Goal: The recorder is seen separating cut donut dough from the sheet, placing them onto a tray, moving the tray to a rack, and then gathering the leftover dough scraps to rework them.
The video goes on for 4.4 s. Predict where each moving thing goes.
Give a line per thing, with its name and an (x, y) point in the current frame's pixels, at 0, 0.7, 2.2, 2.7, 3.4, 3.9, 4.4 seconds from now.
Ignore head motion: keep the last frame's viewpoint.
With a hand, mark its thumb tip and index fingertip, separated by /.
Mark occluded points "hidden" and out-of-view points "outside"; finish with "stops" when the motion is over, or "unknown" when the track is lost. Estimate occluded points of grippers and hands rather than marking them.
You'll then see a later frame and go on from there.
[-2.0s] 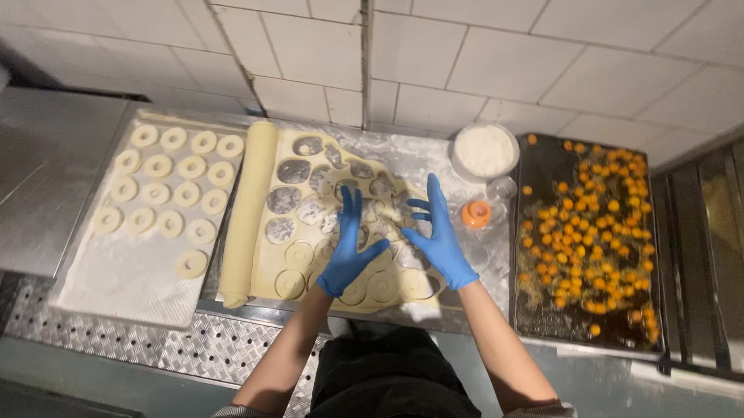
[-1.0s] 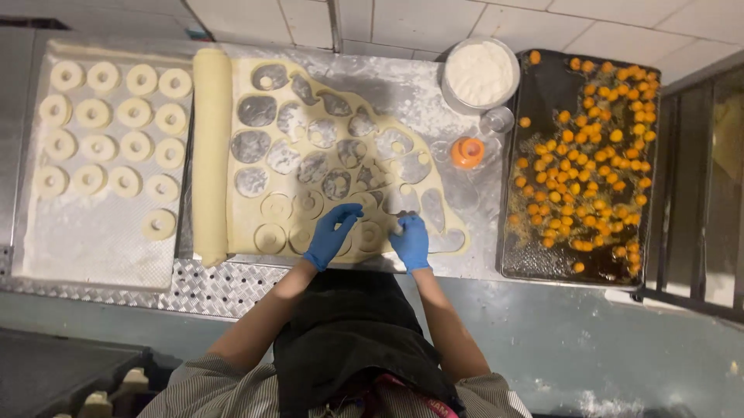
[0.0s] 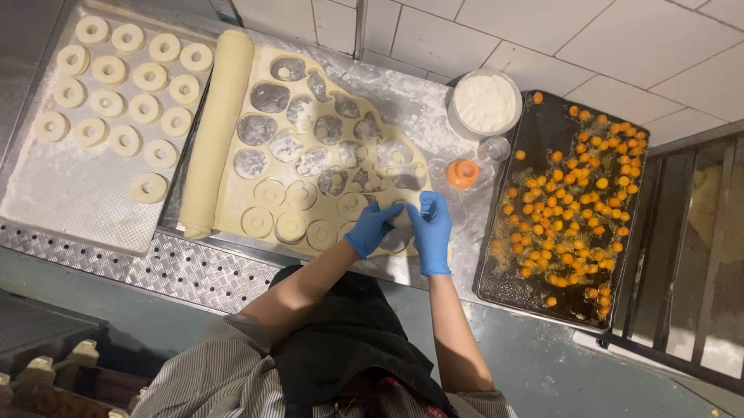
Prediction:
raw dough ring: (400, 204) (213, 175) (66, 163) stops
raw dough ring: (270, 193) (270, 193) (270, 193) (262, 197) (230, 174) (101, 168) (84, 175)
left hand: (397, 207)/(401, 203) (201, 173)/(216, 166) (245, 149)/(244, 133) (236, 196)/(239, 187) (214, 167)/(224, 166) (59, 149)/(68, 148) (246, 166)/(248, 159)
right hand: (410, 207)/(421, 198) (329, 180)/(338, 175) (284, 167)/(283, 151) (263, 190)/(258, 183) (187, 171)/(191, 144) (318, 160)/(326, 154) (281, 196)/(280, 177)

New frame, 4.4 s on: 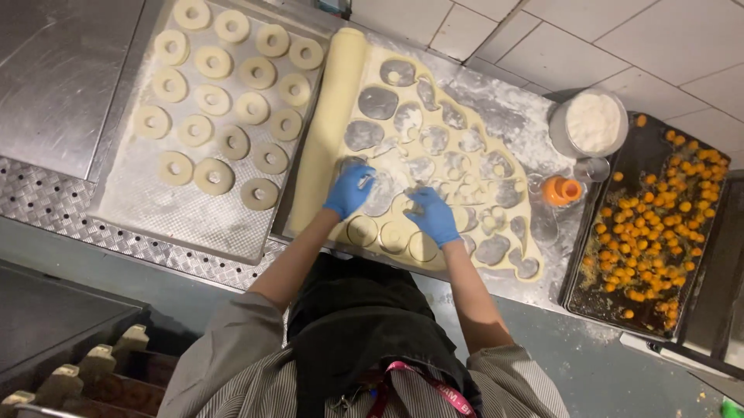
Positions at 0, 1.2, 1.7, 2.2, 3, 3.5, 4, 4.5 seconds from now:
raw dough ring: (405, 209) (404, 199) (393, 179) (184, 171) (129, 121) (136, 165) stops
raw dough ring: (453, 218) (453, 218) (453, 218) (453, 218) (453, 218) (453, 218) (463, 237) (527, 254)
left hand: (371, 180)/(373, 173) (395, 188)/(399, 188) (382, 176)/(387, 170) (154, 163)/(165, 153) (132, 129)/(122, 125) (432, 228)/(437, 219) (436, 234)/(443, 221) (439, 231)/(444, 219)
right hand: (407, 213)/(408, 194) (412, 209)/(413, 202) (390, 191)/(397, 182) (437, 193)/(446, 190) (456, 210)/(464, 205) (462, 227)/(466, 221) (463, 233)/(461, 225) (527, 247)/(519, 236)

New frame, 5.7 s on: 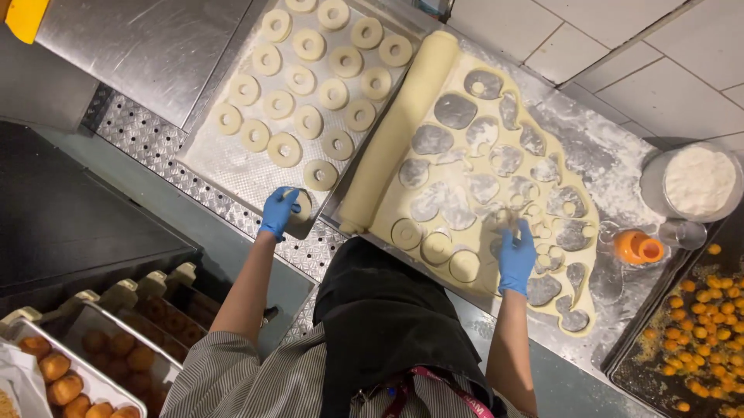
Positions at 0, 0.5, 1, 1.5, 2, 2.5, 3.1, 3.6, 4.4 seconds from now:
raw dough ring: (406, 233) (406, 233) (406, 233) (407, 233) (410, 220) (415, 211) (386, 216) (276, 190) (270, 197)
left hand: (295, 190)/(297, 192) (394, 220)/(399, 213) (395, 210)/(395, 204) (400, 219)/(404, 221) (410, 220)/(418, 209) (414, 209)/(418, 199) (387, 217)/(396, 201) (269, 179)/(270, 177) (432, 248)/(432, 241)
right hand: (506, 232)/(521, 221) (417, 232)/(413, 219) (393, 237)/(406, 227) (414, 228)/(407, 216) (439, 215)/(443, 207) (426, 221)/(420, 205) (416, 215)/(415, 208) (483, 218)/(488, 209) (458, 252)/(461, 239)

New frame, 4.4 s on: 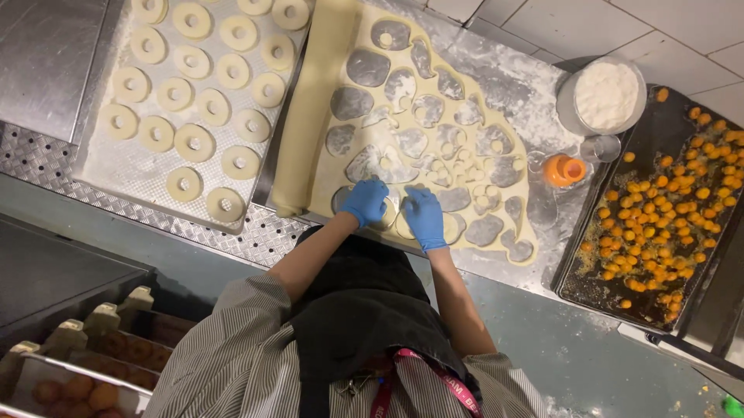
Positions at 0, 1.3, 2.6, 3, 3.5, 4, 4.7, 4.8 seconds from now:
raw dough ring: (382, 212) (163, 173) (153, 175) stops
raw dough ring: (408, 224) (408, 224) (408, 224) (422, 228) (430, 223) (369, 189) (107, 155) (87, 146)
left hand: (383, 205)/(383, 198) (144, 161)/(147, 158) (196, 151)/(193, 145) (418, 227)/(424, 214) (421, 230)/(422, 217) (352, 182)/(366, 178) (83, 145)/(83, 144) (66, 153)/(57, 154)
right hand: (407, 203)/(408, 189) (440, 177)/(452, 163) (455, 218)/(456, 211) (445, 225)/(444, 218) (437, 226)/(446, 216) (398, 194)/(412, 173) (323, 150)/(331, 151) (294, 138)/(295, 130)

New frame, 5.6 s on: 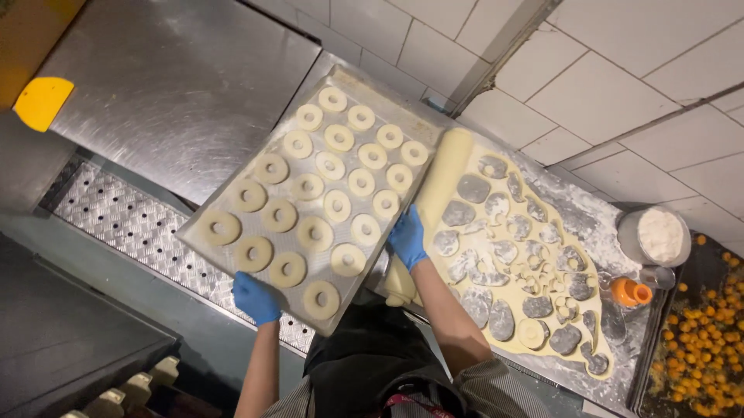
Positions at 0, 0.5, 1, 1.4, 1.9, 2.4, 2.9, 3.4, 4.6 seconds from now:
metal baking tray: (314, 197) (390, 205) (623, 397) outside outside outside outside hidden hidden
raw dough ring: (314, 233) (378, 251) (608, 389) outside outside outside hidden hidden hidden
raw dough ring: (279, 215) (355, 205) (636, 350) outside outside outside hidden hidden hidden
raw dough ring: (248, 195) (341, 161) (669, 323) outside outside outside hidden hidden hidden
raw dough ring: (321, 300) (350, 323) (562, 405) outside outside outside hidden hidden hidden
raw dough ring: (287, 269) (338, 272) (602, 373) outside outside outside hidden hidden hidden
raw dough ring: (253, 252) (318, 233) (630, 341) outside outside outside hidden hidden hidden
raw dough ring: (221, 228) (298, 179) (656, 305) outside outside outside hidden hidden hidden
raw dough ring: (531, 333) (531, 333) (531, 333) (531, 333) (531, 333) (531, 333) (531, 333) (531, 333) (569, 312)
left hand: (239, 271)/(252, 279) (285, 238)/(284, 247) (565, 298)/(547, 294) outside outside outside outside outside/(548, 400) (562, 284)/(562, 278)
right hand: (413, 203)/(392, 200) (565, 289)/(526, 257) outside outside unknown

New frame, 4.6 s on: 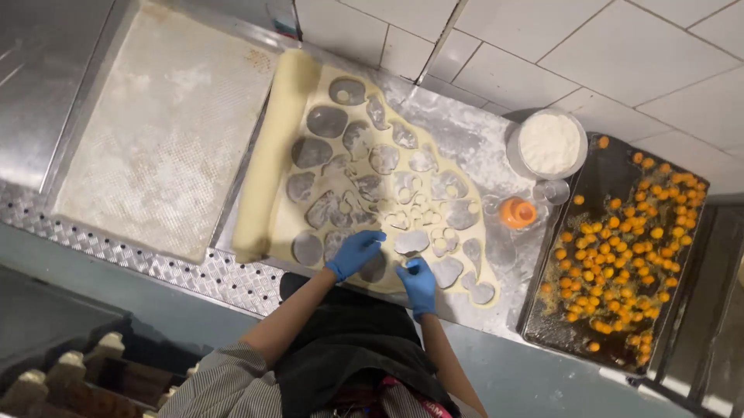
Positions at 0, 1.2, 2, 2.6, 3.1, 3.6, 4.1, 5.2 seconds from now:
cut-out dough sheet: (372, 192) (372, 192) (372, 192) (372, 192) (372, 192) (386, 211) (399, 232) (418, 226)
raw dough ring: (407, 269) (432, 228) (288, 165) (262, 78) stops
left hand: (378, 244)/(382, 236) (422, 234)/(432, 225) (272, 152)/(286, 149) (256, 61)/(260, 60) (291, 75)/(291, 51) (331, 111)/(335, 96) (316, 149)/(323, 139) (304, 205)/(304, 205)
right hand: (398, 265)/(409, 266) (433, 241)/(440, 228) (388, 216)/(398, 209) (377, 237)/(392, 225) (326, 109)/(339, 75) (337, 124)/(338, 117) (306, 187)/(314, 154) (364, 229)/(362, 226)

